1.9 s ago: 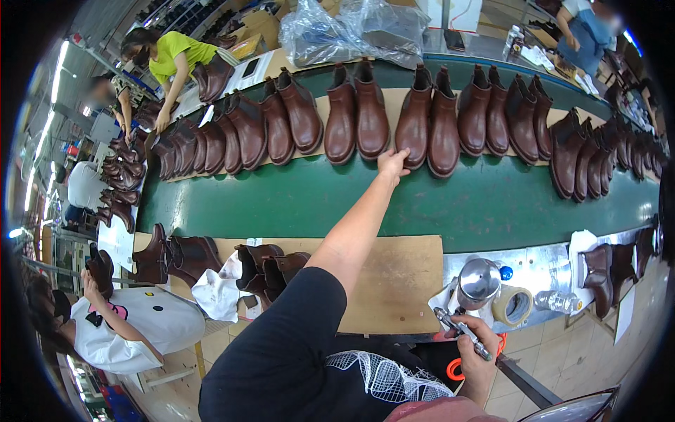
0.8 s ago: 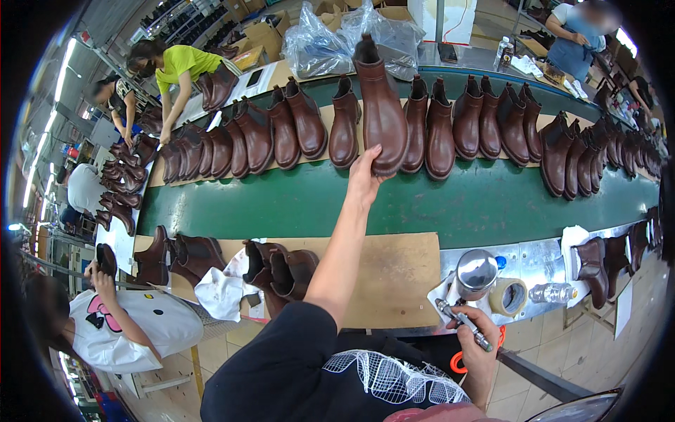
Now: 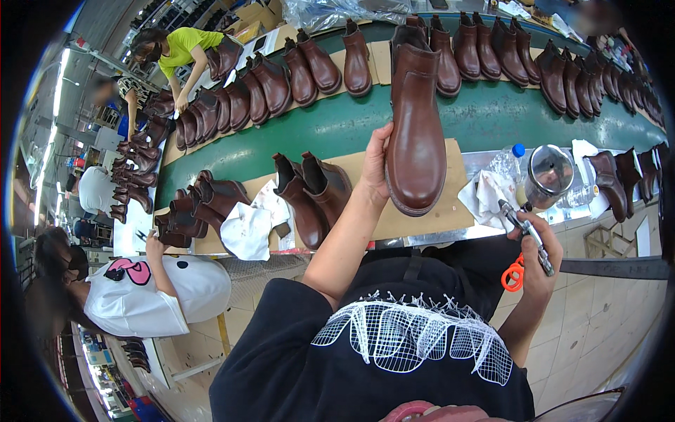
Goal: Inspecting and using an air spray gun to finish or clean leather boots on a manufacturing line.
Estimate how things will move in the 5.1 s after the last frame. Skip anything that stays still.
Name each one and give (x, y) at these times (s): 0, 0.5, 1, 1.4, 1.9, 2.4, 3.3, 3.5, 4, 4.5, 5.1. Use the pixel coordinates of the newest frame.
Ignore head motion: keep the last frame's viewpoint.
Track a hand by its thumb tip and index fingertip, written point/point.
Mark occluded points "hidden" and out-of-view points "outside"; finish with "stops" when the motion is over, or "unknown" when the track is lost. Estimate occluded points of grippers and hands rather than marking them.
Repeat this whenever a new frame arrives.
metal air spray gun with cup: (533, 207) (529, 203) (530, 201) (507, 193) (511, 178) (482, 206) (502, 200) (507, 194) (513, 185) (476, 209) (504, 194)
brown leather ankle boot: (415, 124) (384, 103) (400, 155) (396, 173) (398, 178) (391, 175) (390, 188) (391, 190) (384, 184) (370, 175) (384, 151)
left hand: (385, 123)/(423, 123) (399, 146)/(350, 118) (378, 157)/(405, 157) (394, 178)/(427, 187) (389, 179)/(430, 193) (384, 176)/(425, 192) (373, 181)/(411, 214) (373, 185)/(421, 204) (368, 184)/(415, 202) (357, 178)/(399, 188) (377, 154)/(394, 147)
right hand: (525, 234)/(522, 216) (522, 231)/(519, 213) (525, 232)/(521, 211) (496, 233)/(498, 211) (497, 220)/(500, 195) (470, 252)/(478, 228) (489, 237)/(494, 222) (495, 230)/(500, 213) (498, 215)/(501, 201) (463, 247)/(470, 226) (490, 224)/(490, 206)

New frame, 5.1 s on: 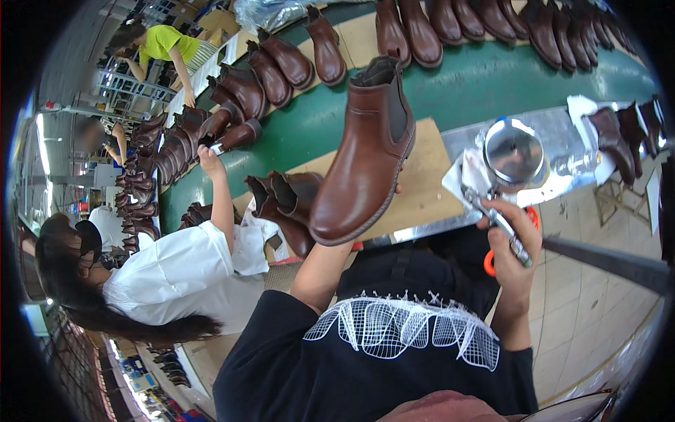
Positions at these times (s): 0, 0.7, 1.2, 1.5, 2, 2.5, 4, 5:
metal air spray gun with cup: (502, 188) (484, 156) (472, 169) (469, 170) (469, 161) (476, 173) (508, 164) (444, 176)
brown leather ankle boot: (367, 156) (360, 45) (356, 36) (375, 43) stops
brown leather ankle boot: (327, 50) (327, 50) (327, 50) (327, 50) (333, 65) (320, 51) (366, 151) (374, 155)
left hand: (361, 160)/(381, 147) (372, 58)/(364, 58) (368, 62)/(337, 43) (387, 75)/(361, 62) (321, 76)/(328, 85) (307, 62)/(311, 68) (399, 210)/(356, 172) (408, 217)/(377, 183)
right hand: (488, 227)/(487, 205) (479, 181)/(474, 173) (470, 200)/(463, 184) (460, 200)/(458, 188) (463, 192)/(463, 184) (464, 213)/(468, 199) (491, 218)/(495, 186) (431, 226)/(443, 192)

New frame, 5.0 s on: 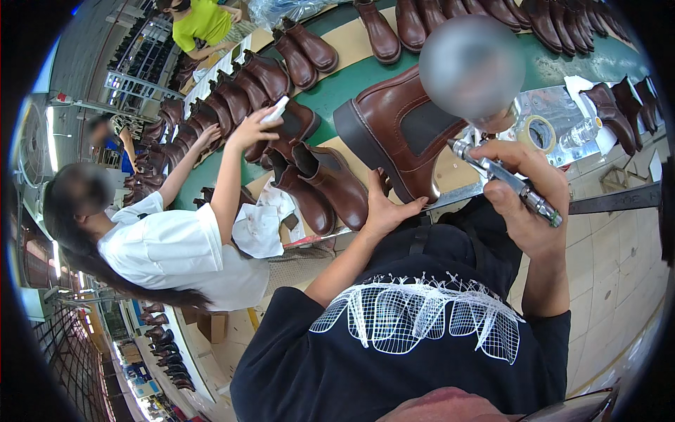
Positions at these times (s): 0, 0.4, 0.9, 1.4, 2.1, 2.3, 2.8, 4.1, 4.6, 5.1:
metal air spray gun with cup: (487, 139) (467, 148) (481, 148) (512, 128) (533, 119) (530, 124) (513, 124) (514, 146) (507, 139) (499, 148)
brown leather ankle boot: (395, 132) (386, 130) (386, 124) (391, 128) (393, 156) (391, 159) (406, 167) (406, 151) stops
left hand: (426, 200)/(392, 166) (425, 197)/(387, 161) (422, 196)/(379, 152) (420, 201)/(380, 154) (348, 170)/(397, 157) (348, 164)/(404, 164) (364, 167)/(416, 173) (380, 168)/(418, 170) (388, 171)/(428, 175) (384, 172)/(423, 175)
right hand: (479, 191)/(485, 157) (462, 209)/(467, 172) (473, 200)/(478, 173) (505, 171)/(508, 152) (523, 161)/(521, 142) (520, 165)/(519, 145) (504, 175)/(510, 149) (502, 201)/(508, 173) (505, 185)/(510, 162) (496, 190)/(500, 169)

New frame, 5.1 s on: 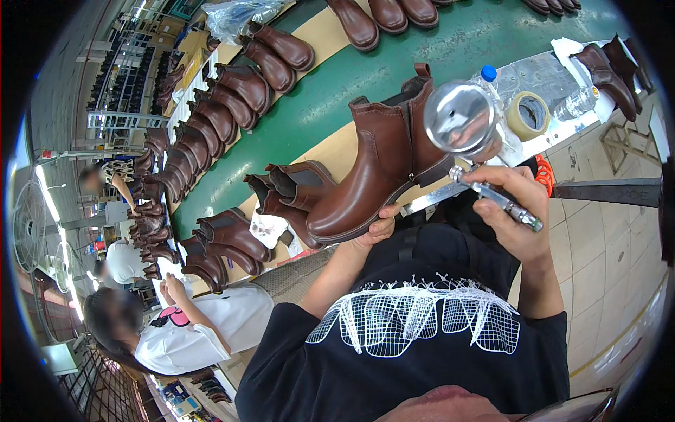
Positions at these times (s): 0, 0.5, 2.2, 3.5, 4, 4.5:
metal air spray gun with cup: (472, 158) (517, 108) (468, 171) (519, 146) (471, 182) (466, 171)
brown leather ankle boot: (380, 160) (388, 171) (381, 176) (379, 157) (373, 144) (364, 141)
left hand: (362, 181)/(402, 180) (358, 186)/(399, 184) (348, 183)/(399, 174) (383, 211)/(384, 175) (400, 207)/(374, 167) (415, 208)/(387, 186)
right hand: (471, 208)/(475, 183) (508, 148)/(506, 131) (473, 213)/(476, 189) (510, 186)/(508, 166) (470, 236)/(474, 206) (460, 240)/(463, 196)

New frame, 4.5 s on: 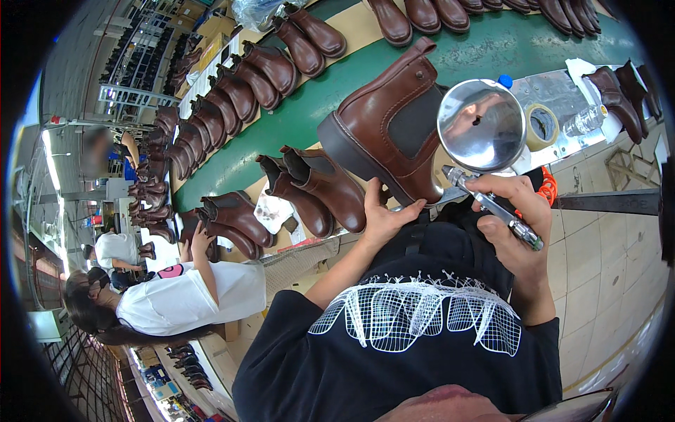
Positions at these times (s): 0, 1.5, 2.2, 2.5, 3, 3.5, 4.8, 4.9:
metal air spray gun with cup: (482, 164) (497, 111) (478, 103) (476, 101) (479, 114) (531, 144) (485, 180) (487, 181)
brown leather ankle boot: (388, 127) (356, 32) (349, 10) stops
brown leather ankle boot: (320, 33) (320, 33) (320, 33) (316, 22) (309, 10) (387, 76) (377, 159) (379, 158)
left hand: (424, 203)/(399, 179) (335, 52)/(356, 40) (340, 50)/(344, 61) (322, 36)/(335, 45) (319, 26)/(331, 28) (371, 91)/(406, 78) (354, 165)/(404, 165) (354, 166)/(402, 161)
right hand: (472, 228)/(477, 187) (499, 144)/(489, 133) (479, 131)/(472, 122) (475, 128)/(470, 122) (480, 148)/(471, 134) (522, 181)/(516, 163) (479, 226)/(483, 198) (478, 226)/(484, 202)

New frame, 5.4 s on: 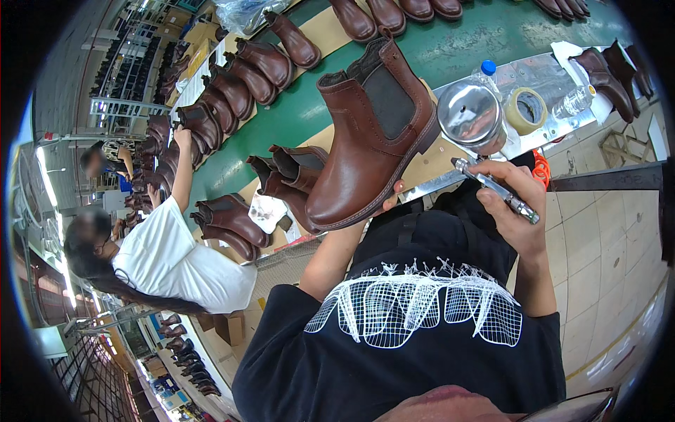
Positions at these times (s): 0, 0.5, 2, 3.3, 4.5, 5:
metal air spray gun with cup: (478, 151) (482, 129) (490, 141) (498, 108) (488, 129) (478, 136)
brown leather ankle boot: (371, 139) (380, 158) (382, 148) (379, 162) (349, 125) (353, 124)
left hand: (347, 153)/(397, 148) (373, 151)/(406, 150) (357, 152)/(403, 155) (371, 170)/(400, 171) (381, 170)/(354, 134) (381, 168)/(354, 137)
right hand: (477, 197)/(480, 172) (475, 197)/(478, 155) (486, 188)/(488, 168) (493, 153)/(490, 132) (490, 165)/(481, 149) (477, 172)/(472, 155)

